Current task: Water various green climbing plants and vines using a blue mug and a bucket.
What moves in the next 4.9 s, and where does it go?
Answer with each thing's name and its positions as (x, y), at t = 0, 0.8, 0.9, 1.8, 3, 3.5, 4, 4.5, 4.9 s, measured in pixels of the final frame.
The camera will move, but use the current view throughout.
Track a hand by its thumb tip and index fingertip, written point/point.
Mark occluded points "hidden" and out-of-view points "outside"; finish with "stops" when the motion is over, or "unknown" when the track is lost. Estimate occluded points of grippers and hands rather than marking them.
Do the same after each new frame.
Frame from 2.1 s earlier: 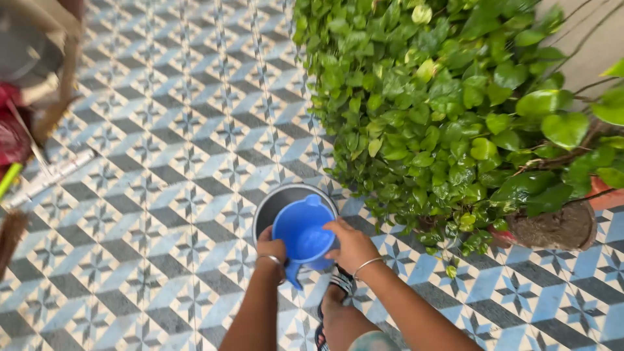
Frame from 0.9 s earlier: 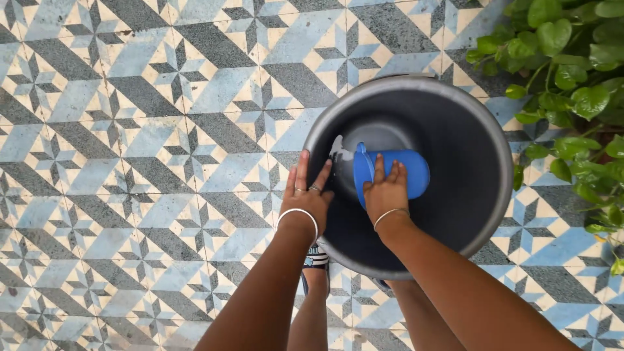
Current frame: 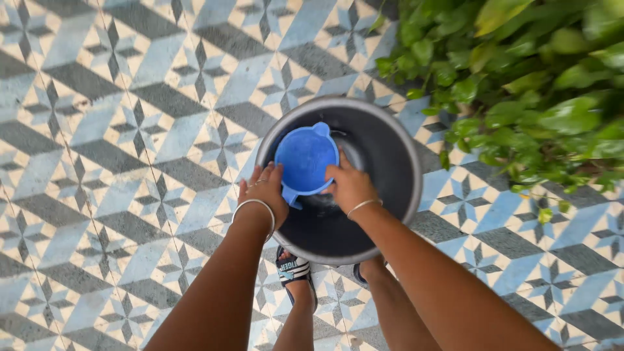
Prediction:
dark grey bucket: (338, 180) outside outside hidden hidden hidden hidden hidden hidden

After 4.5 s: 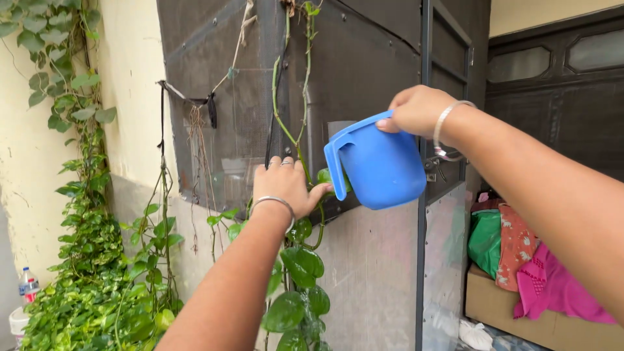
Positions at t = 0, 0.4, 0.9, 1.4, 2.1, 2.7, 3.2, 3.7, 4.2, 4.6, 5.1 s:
blue plastic mug: (378, 162) (437, 221) (408, 205) (400, 220) (394, 254) (358, 242) (367, 318) (411, 321) (372, 291) (413, 331) (403, 348)
left hand: (329, 189)/(292, 176) (311, 199)/(295, 210) (359, 221)/(352, 224) (306, 194)/(306, 193) (331, 236)/(316, 247) (319, 245)/(311, 247) (307, 302)/(304, 307) (332, 300)/(321, 295) (323, 303)/(316, 306) (355, 350)/(333, 342) outside
right hand: (380, 127)/(391, 124) (419, 189)/(426, 178) (400, 177)/(412, 165) (394, 184)/(413, 174) (368, 218)/(372, 206) (362, 210)/(376, 198) (367, 280)/(380, 270) (395, 286)/(397, 275) (371, 271)/(375, 259) (408, 316)/(410, 305) (411, 346)/(409, 335)

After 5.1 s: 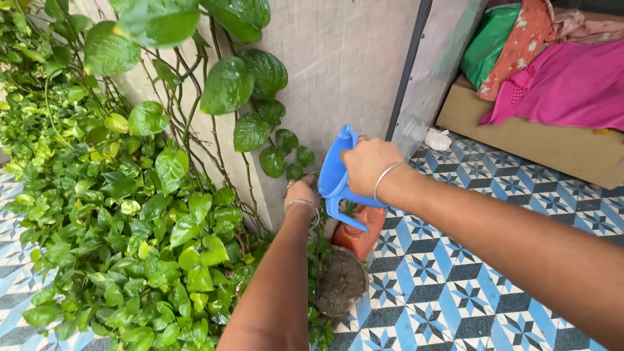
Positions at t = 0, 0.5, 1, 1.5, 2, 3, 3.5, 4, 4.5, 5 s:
blue plastic mug: (345, 177) (363, 183) (353, 182) (378, 194) (358, 196) (368, 201) (356, 206) (361, 211) (357, 205) (360, 250)
left hand: (312, 192)/(312, 178) (317, 198)/(300, 180) (317, 195)/(316, 193) (326, 199)/(330, 190) (308, 212)/(316, 214) (319, 228)/(323, 227) (324, 227)/(331, 226) (316, 235)/(325, 232) (315, 234)/(322, 231) (317, 247)/(326, 248)
right hand: (354, 175)/(354, 163) (362, 171)/(369, 160) (359, 183)/(356, 175) (380, 186)/(391, 173) (365, 204)/(364, 190) (374, 211)/(371, 197) (366, 210)/(369, 199) (360, 233)/(358, 203) (362, 215)/(368, 203) (358, 244)/(358, 238)

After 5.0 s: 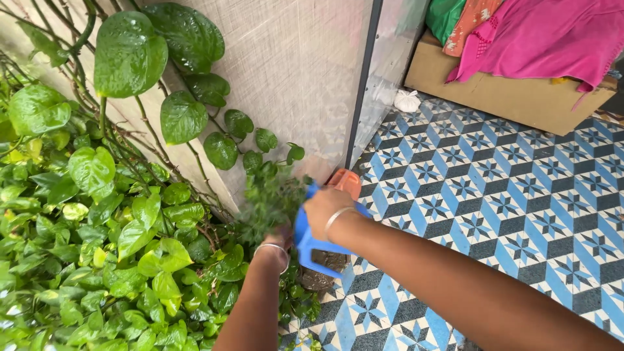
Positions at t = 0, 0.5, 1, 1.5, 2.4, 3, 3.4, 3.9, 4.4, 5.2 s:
blue plastic mug: (320, 228) (364, 231) (376, 293) (267, 256) (308, 310) outside (319, 317) outside outside outside
left hand: (282, 226)/(291, 226) (318, 223)/(329, 232) (287, 289)/(284, 282) (242, 263)/(245, 257) (267, 301)/(267, 293) (283, 320)/(284, 314) (284, 324)/(287, 319) outside (222, 324)/(218, 325) outside
right hand: (318, 223)/(318, 216) (369, 230)/(371, 215) (363, 281)/(368, 268) (277, 276)/(287, 260) (312, 329)/(320, 319) outside (323, 334)/(329, 323) outside (250, 330)/(265, 325) outside

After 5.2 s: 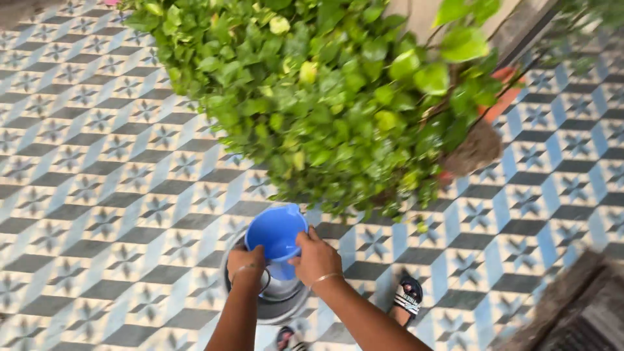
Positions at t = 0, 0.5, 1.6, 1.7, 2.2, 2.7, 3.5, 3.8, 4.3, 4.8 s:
blue plastic mug: (277, 239) (234, 289) (236, 234) (231, 231) (209, 235) (188, 228) (95, 134) (174, 127) (191, 127) (193, 90)
dark grey bucket: (268, 283) (268, 283) (230, 240) (227, 234) (212, 233) (211, 190) stops
left hand: (261, 247)/(251, 249) (223, 303)/(217, 303) (174, 252)/(181, 246) (175, 248)/(180, 245) (177, 251)/(190, 237) (174, 217)/(171, 216) (85, 139)/(94, 125) (151, 112)/(164, 122) (194, 114)/(204, 117) (194, 102)/(205, 104)
right hand: (292, 262)/(300, 244) (236, 311)/(244, 297) (224, 235)/(228, 233) (221, 234)/(224, 232) (219, 246)/(219, 241) (190, 246)/(191, 241) (76, 163)/(96, 145) (163, 150)/(182, 148) (181, 144)/(200, 133) (179, 109)/(196, 109)

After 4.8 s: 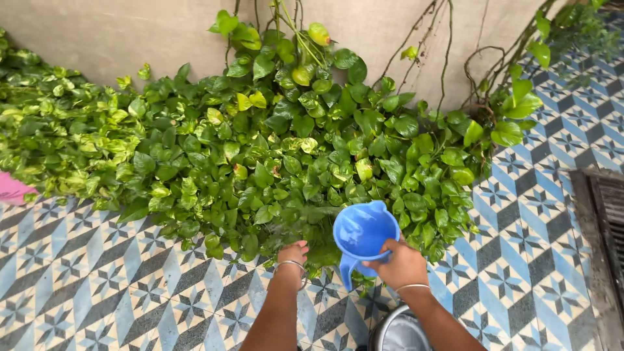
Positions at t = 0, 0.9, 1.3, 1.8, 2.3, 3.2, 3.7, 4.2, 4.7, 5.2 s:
blue plastic mug: (366, 237) (375, 270) (389, 290) (346, 278) (334, 293) (305, 275) (226, 241) (268, 249) (202, 164) (214, 176)
left hand: (297, 246)/(305, 241) (295, 252)/(302, 248) (293, 256)/(298, 252) (271, 265)/(275, 261) (259, 268)/(265, 264) (228, 264)/(233, 261) (189, 268)/(196, 264) (194, 246)/(202, 243) (184, 170)/(196, 172) (212, 177)/(219, 185)
right hand: (365, 265)/(384, 254) (375, 294)/(392, 284) (385, 306)/(403, 294) (344, 293)/(361, 281) (327, 298)/(346, 284) (295, 278)/(311, 261) (221, 249)/(242, 236) (249, 241)/(275, 223) (194, 172)/(218, 156) (198, 171)/(218, 155)

